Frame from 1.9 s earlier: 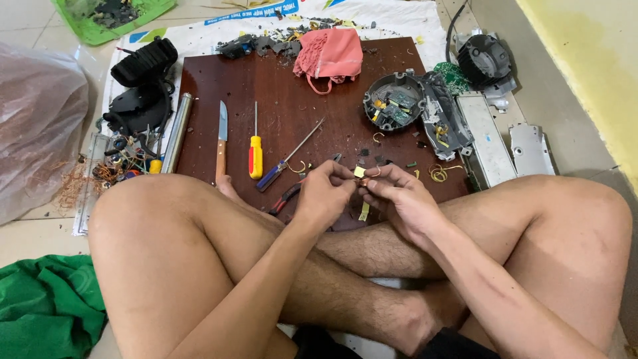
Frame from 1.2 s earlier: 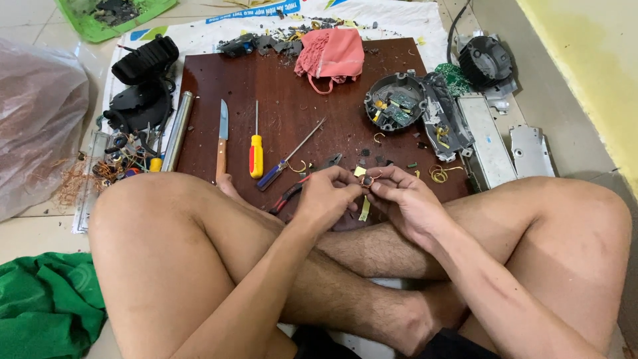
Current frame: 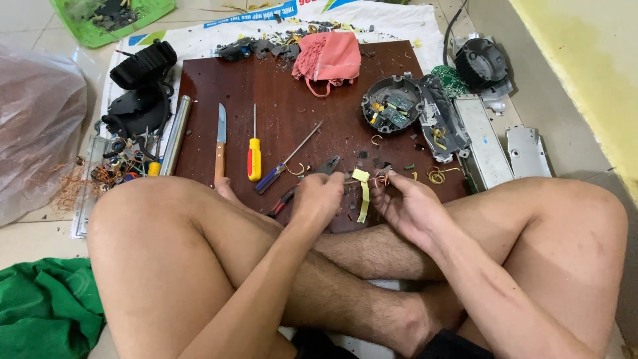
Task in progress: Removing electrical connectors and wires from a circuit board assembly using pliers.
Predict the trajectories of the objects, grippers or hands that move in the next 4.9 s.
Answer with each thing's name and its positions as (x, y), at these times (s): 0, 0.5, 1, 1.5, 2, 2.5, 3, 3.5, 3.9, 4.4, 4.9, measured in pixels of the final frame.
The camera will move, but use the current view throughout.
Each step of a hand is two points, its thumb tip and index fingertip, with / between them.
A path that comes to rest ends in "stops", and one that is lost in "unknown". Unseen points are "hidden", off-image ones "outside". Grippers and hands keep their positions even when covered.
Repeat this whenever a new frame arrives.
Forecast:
small copper wire coil: (381, 181) (368, 191) (364, 188) (377, 182) (382, 180) (363, 186) (362, 189) (359, 188) (348, 189) (359, 188) (361, 188)
left hand: (343, 184)/(346, 202) (306, 159)/(312, 159) (352, 188)/(353, 184) (350, 180)/(349, 178) (329, 188)/(330, 187) (359, 192)/(360, 189) (352, 189)/(355, 191) (335, 184)/(337, 192) (338, 179)/(345, 189) (339, 176)/(345, 182) (362, 189)/(354, 184)
right hand: (392, 172)/(383, 173) (370, 181)/(367, 185) (369, 181)/(363, 183) (382, 175)/(377, 178) (387, 174)/(385, 178) (366, 179)/(366, 182) (365, 185)/(361, 186) (370, 184)/(368, 177) (371, 176)/(357, 175) (365, 189)/(363, 179) (359, 191)/(361, 177)

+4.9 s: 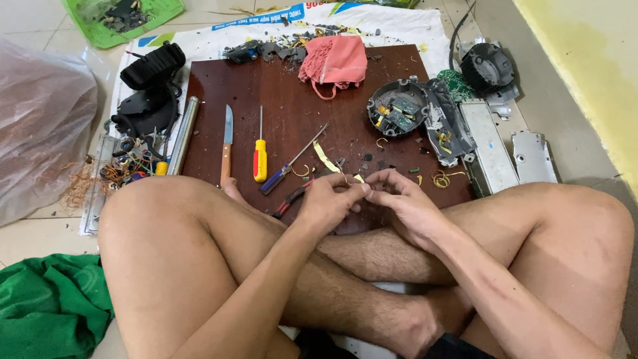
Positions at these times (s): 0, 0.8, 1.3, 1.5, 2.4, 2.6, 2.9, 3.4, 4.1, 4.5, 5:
left hand: (366, 191)/(358, 185) (348, 167)/(352, 186) (370, 198)/(363, 185) (369, 198)/(363, 196) (355, 191)/(356, 194) (353, 186)/(352, 190) (351, 191)/(351, 185) (359, 194)/(358, 193) (341, 181)/(346, 184) (337, 177)/(339, 187) (358, 196)/(348, 169)
right hand: (363, 192)/(365, 179) (378, 178)/(381, 187) (377, 170)/(374, 187) (375, 171)/(373, 189) (371, 170)/(367, 193) (369, 173)/(367, 193) (371, 175)/(371, 194) (367, 175)/(371, 193) (370, 183)/(370, 181) (371, 186)/(371, 173) (367, 200)/(371, 179)

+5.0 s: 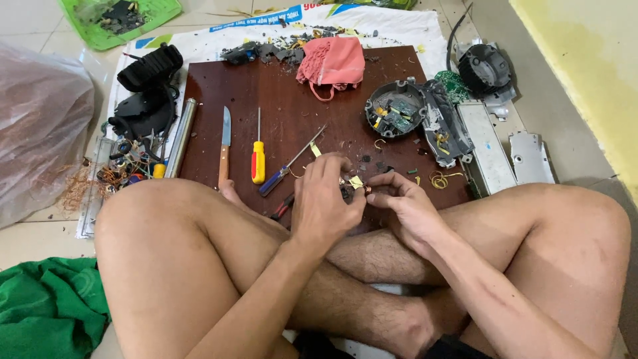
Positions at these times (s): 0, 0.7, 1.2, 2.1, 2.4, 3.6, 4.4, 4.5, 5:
left hand: (357, 196)/(348, 170) (357, 197)/(359, 194) (354, 194)/(352, 198) (338, 188)/(339, 194) (362, 195)/(362, 189) (349, 187)/(353, 181) (339, 192)/(340, 197) (334, 184)/(336, 192) (366, 197)/(360, 196)
right hand: (367, 200)/(371, 179) (363, 200)/(363, 185) (366, 200)/(363, 186) (362, 202)/(366, 186) (361, 200)/(368, 183) (372, 184)/(369, 184) (373, 193)/(373, 182) (374, 195)/(376, 182) (366, 203)/(369, 184)

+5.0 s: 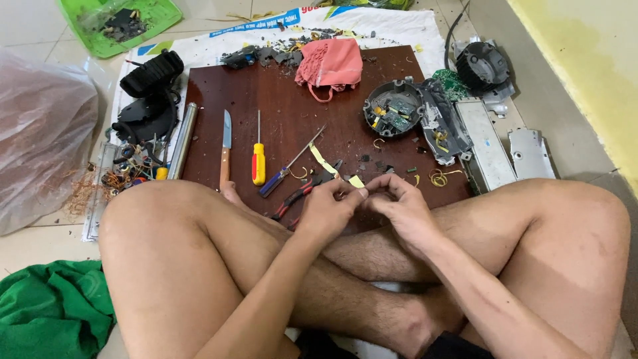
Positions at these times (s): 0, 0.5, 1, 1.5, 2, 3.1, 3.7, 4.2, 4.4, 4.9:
small copper wire coil: (366, 194) (363, 191) (374, 184) (366, 190) (367, 194) (354, 192) (360, 188) (356, 190) (358, 194) (354, 190)
left hand: (363, 198)/(358, 197) (352, 189)/(350, 189) (335, 202)/(332, 189) (363, 204)/(360, 193) (356, 192)/(351, 192) (343, 186)/(339, 181) (355, 195)/(359, 188) (343, 190)/(346, 190) (337, 188)/(341, 189) (327, 174)/(326, 167)
right hand: (364, 204)/(366, 185) (364, 191)/(366, 181) (381, 178)/(378, 179) (370, 179)/(370, 185) (364, 189)/(368, 193) (359, 187)/(359, 187) (358, 180)/(365, 192) (359, 180)/(363, 196) (362, 184)/(360, 191) (363, 192)/(359, 187)

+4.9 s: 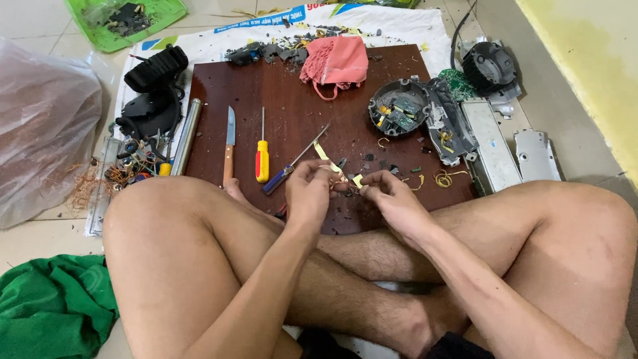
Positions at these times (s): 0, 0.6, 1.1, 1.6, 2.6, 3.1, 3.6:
left hand: (330, 171)/(329, 164) (355, 196)/(358, 192) (343, 188)/(344, 190) (342, 196)/(356, 167) (338, 178)/(341, 176) (372, 206)/(368, 190) (356, 192)/(355, 192)
right hand: (365, 190)/(362, 185) (361, 205)/(360, 188) (362, 197)/(361, 192) (362, 209)/(368, 193) (385, 184)/(383, 176) (373, 186)/(373, 179) (370, 187)/(369, 183)

